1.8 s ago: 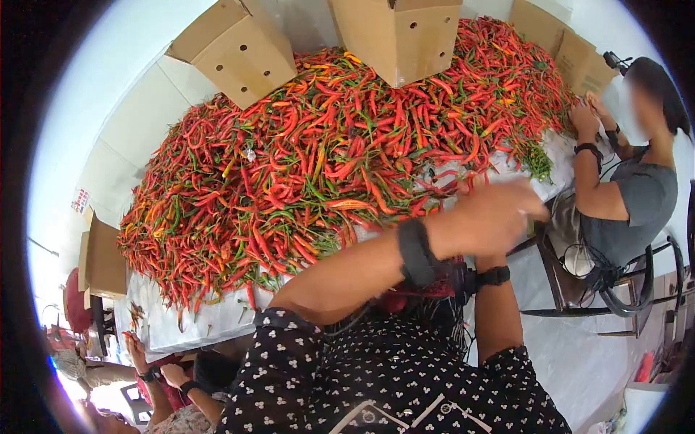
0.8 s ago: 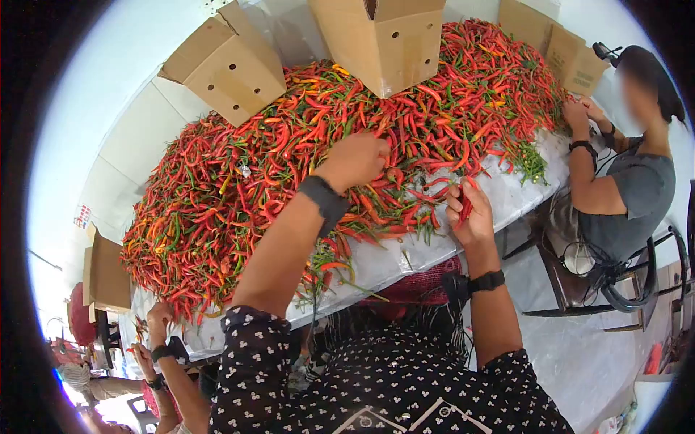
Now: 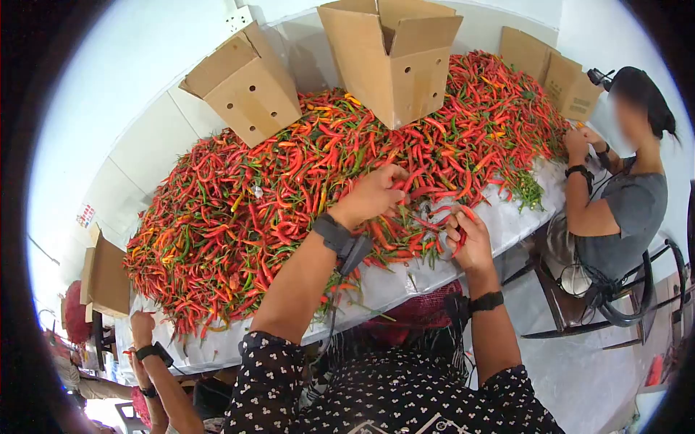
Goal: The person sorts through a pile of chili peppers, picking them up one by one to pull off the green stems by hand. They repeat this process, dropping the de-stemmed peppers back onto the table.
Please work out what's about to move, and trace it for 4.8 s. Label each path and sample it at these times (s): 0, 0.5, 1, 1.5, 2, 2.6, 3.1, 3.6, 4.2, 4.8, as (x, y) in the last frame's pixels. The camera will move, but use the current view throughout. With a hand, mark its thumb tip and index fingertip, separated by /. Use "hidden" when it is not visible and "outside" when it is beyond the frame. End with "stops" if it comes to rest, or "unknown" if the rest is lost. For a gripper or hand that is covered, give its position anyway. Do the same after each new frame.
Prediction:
bunch of red chili peppers: (460, 230) (463, 233) (462, 233) (467, 232) (474, 225) (471, 229) (469, 230) (467, 232) stops
red chili pepper: (413, 178) (451, 213) (452, 214) (469, 212) hidden hidden hidden hidden hidden hidden
left hand: (402, 195)/(403, 176) (438, 213)/(436, 212) (431, 220)/(428, 216) (447, 214)/(444, 208) (422, 200)/(422, 195) (414, 181)/(406, 164) (403, 192)/(410, 165) (395, 207)/(405, 194) (414, 195)/(408, 194) (436, 220)/(431, 227)
right hand: (460, 213)/(455, 208) (460, 212)/(459, 208) (460, 212)/(461, 210) (473, 211)/(465, 208) (484, 208)/(475, 211) (482, 206)/(473, 211) (478, 207)/(469, 212) (476, 208)/(469, 214) (472, 208)/(464, 214) (457, 215)/(452, 208)

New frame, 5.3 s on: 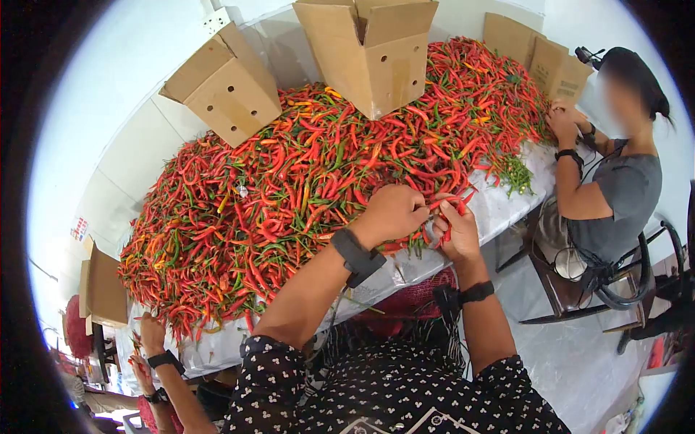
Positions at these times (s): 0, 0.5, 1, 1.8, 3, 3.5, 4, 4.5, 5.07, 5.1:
left hand: (425, 211)/(417, 213) (410, 191)/(401, 197) (410, 180)/(417, 171) (413, 198)/(412, 189) (414, 177)/(417, 174) (432, 199)/(437, 196) (431, 201)/(427, 198) (461, 199)/(459, 189) (426, 201)/(422, 196) (427, 200)/(424, 194)
right hand: (443, 202)/(439, 195) (455, 198)/(448, 193) (464, 197)/(455, 198) (450, 197)/(445, 193) (452, 198)/(446, 191) (458, 197)/(448, 195) (456, 198)/(450, 197) (474, 195)/(462, 200) (461, 196)/(455, 201) (459, 196)/(453, 200)

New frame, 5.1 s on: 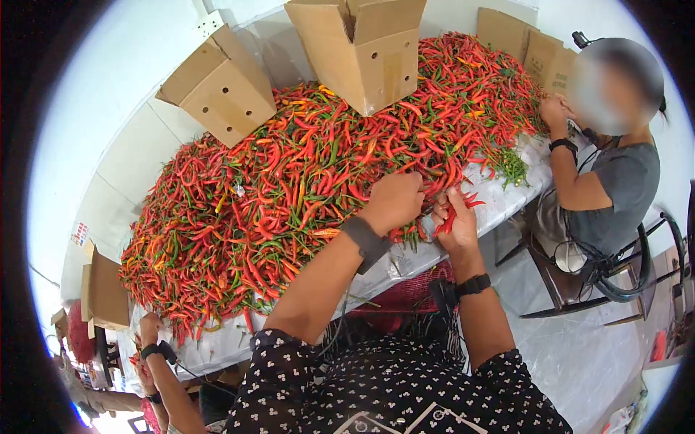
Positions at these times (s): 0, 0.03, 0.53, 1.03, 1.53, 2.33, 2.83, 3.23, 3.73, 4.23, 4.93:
bunch of red chili peppers: (451, 216) (450, 216) (445, 217) (449, 217) (453, 217) (454, 213) (451, 213) (422, 224) (421, 230) (418, 229) (391, 237)
left hand: (420, 195)/(416, 190) (421, 193)/(417, 188) (423, 198)/(424, 194) (465, 229)/(472, 223) (454, 188)/(459, 179) (332, 187)/(334, 177) (299, 162)/(302, 156) (330, 185)/(332, 166) (333, 177)/(334, 173) (325, 155)/(326, 160) (374, 208)/(373, 216)
right hand: (455, 188)/(448, 193) (452, 189)/(447, 193) (443, 191)/(437, 190) (459, 201)/(447, 192) (455, 192)/(449, 191) (456, 193)/(451, 191) (453, 193)/(449, 190) (421, 197)/(418, 201) (420, 207)/(418, 208) (415, 206)/(411, 206) (379, 219)/(377, 219)

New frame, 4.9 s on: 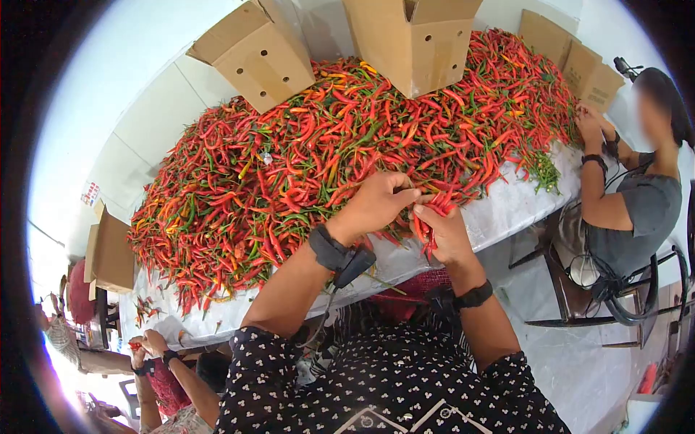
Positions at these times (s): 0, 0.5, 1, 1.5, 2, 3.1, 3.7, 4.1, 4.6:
left hand: (416, 192)/(412, 201) (443, 184)/(445, 185) (392, 172)/(399, 165) (382, 180)/(390, 172) (396, 187)/(404, 178) (376, 185)/(391, 180) (373, 186)/(375, 177) (416, 198)/(417, 188) (408, 206)/(403, 202)
right hand: (419, 204)/(415, 204) (440, 203)/(430, 204) (441, 201)/(434, 202) (442, 201)/(436, 203) (442, 201)/(433, 196) (441, 201)/(436, 194) (439, 201)/(434, 195) (432, 201)/(427, 194) (430, 202)/(427, 198)

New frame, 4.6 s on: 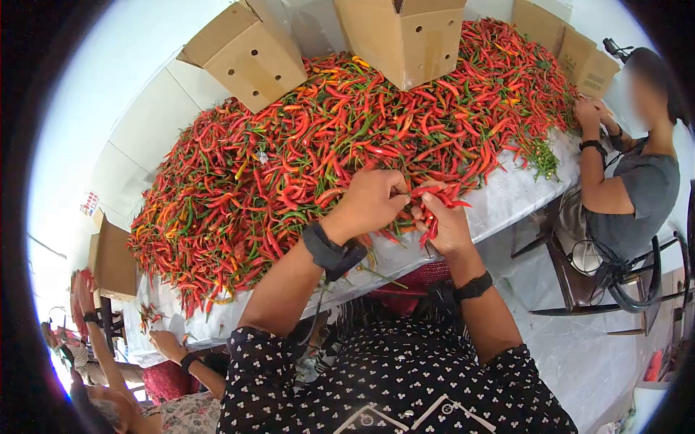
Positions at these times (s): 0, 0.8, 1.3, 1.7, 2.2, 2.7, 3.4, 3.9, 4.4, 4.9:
bunch of red chili peppers: (432, 219) (443, 210) (444, 209) (434, 215) (442, 198) (515, 99) hidden hidden hidden hidden
long red chili pepper: hidden hidden (401, 136) (419, 197) (413, 192) hidden hidden hidden hidden hidden
left hand: (405, 198)/(401, 194) (421, 152)/(426, 143) (389, 163)/(385, 153) (415, 206)/(412, 193) (384, 208)/(384, 208) (371, 223)/(370, 221) (382, 230)/(378, 231) (438, 158)/(435, 153) (368, 148)/(361, 145) (406, 195)/(405, 191)
right hand: (427, 193)/(425, 189) (448, 188)/(439, 187) (447, 191)/(440, 187) (427, 188)/(425, 186) (421, 184)/(423, 181) (521, 69)/(512, 75) (491, 83)/(484, 82) (447, 195)/(441, 199) (450, 199)/(444, 199) (425, 187)/(420, 181)

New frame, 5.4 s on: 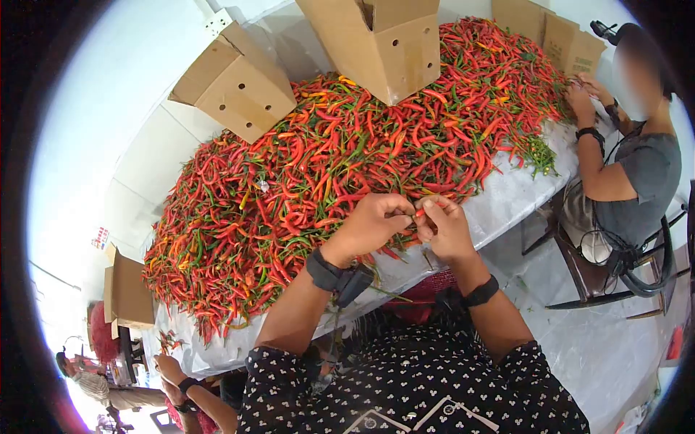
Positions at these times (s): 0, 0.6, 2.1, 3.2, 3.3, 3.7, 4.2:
red chili pepper: (421, 214) (436, 215) hidden (439, 206) (439, 205) (425, 219) hidden
red chili pepper: hidden hidden hidden (403, 161) (412, 171) (432, 205) (417, 209)
left hand: (408, 219)/(412, 218) (392, 152)/(397, 141) (482, 247)/(492, 230) (390, 170)/(400, 169) (398, 178)/(407, 175) (415, 202)/(415, 202) (403, 226)/(392, 223)
right hand: (427, 201)/(419, 206) (444, 194)/(434, 208) (430, 217)/(428, 213) (447, 197)/(437, 198) (445, 198)/(436, 199) (426, 205)/(425, 199) (424, 203)/(425, 200)

